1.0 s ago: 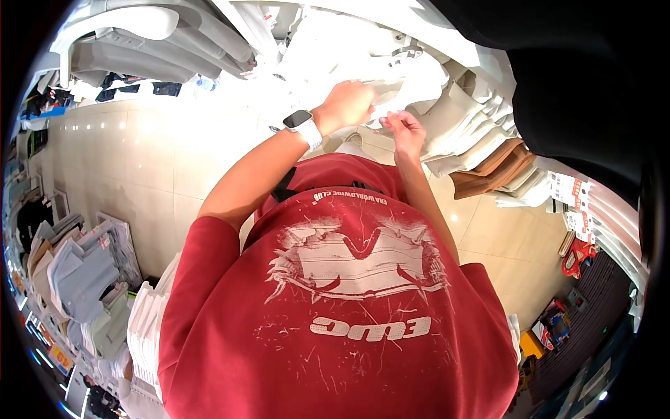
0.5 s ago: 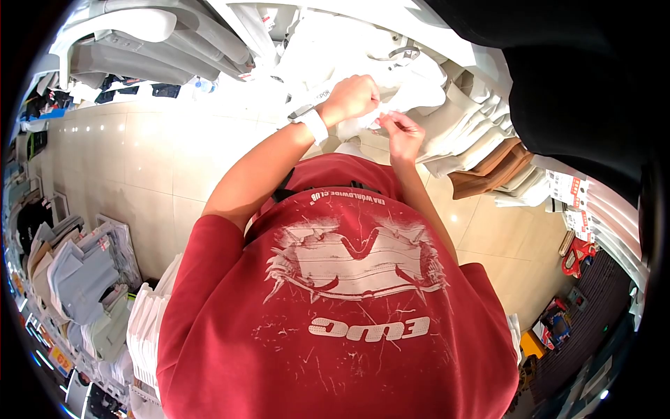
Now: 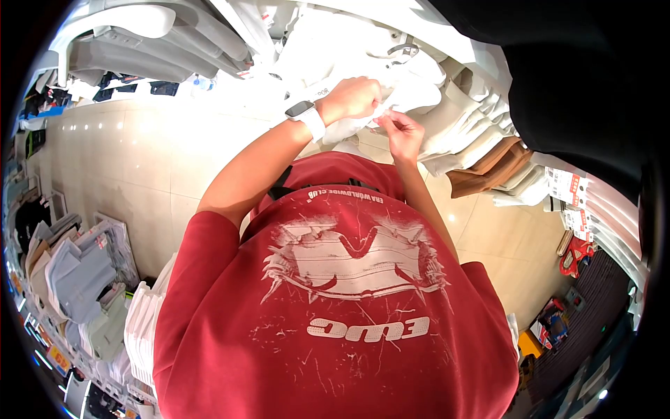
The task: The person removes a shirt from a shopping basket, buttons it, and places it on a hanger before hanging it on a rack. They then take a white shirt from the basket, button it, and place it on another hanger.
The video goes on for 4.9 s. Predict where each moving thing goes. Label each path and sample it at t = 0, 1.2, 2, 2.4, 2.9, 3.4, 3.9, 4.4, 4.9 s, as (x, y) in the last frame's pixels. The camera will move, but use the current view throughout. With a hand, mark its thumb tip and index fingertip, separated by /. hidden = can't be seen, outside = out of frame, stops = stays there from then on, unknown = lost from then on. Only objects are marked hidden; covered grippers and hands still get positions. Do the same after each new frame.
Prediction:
white collared shirt on a hanger: (389, 96) (390, 98) (389, 98) (386, 92) (360, 82) (358, 90) (344, 98) (340, 85) (340, 85)
left hand: (371, 103)/(368, 105) (366, 108)/(365, 108) (370, 112)/(366, 109) (371, 110)/(368, 103) (324, 81)/(323, 66) (316, 80)/(315, 65) (266, 104)/(261, 98) (229, 124)/(229, 124) (198, 165)/(191, 141)
right hand: (384, 116)/(383, 111) (379, 119)/(385, 117) (375, 120)/(376, 116) (383, 116)/(383, 112) (405, 85)/(409, 65) (407, 99)/(416, 87) (409, 120)/(424, 111) (337, 143)/(339, 147) (178, 134)/(180, 147)

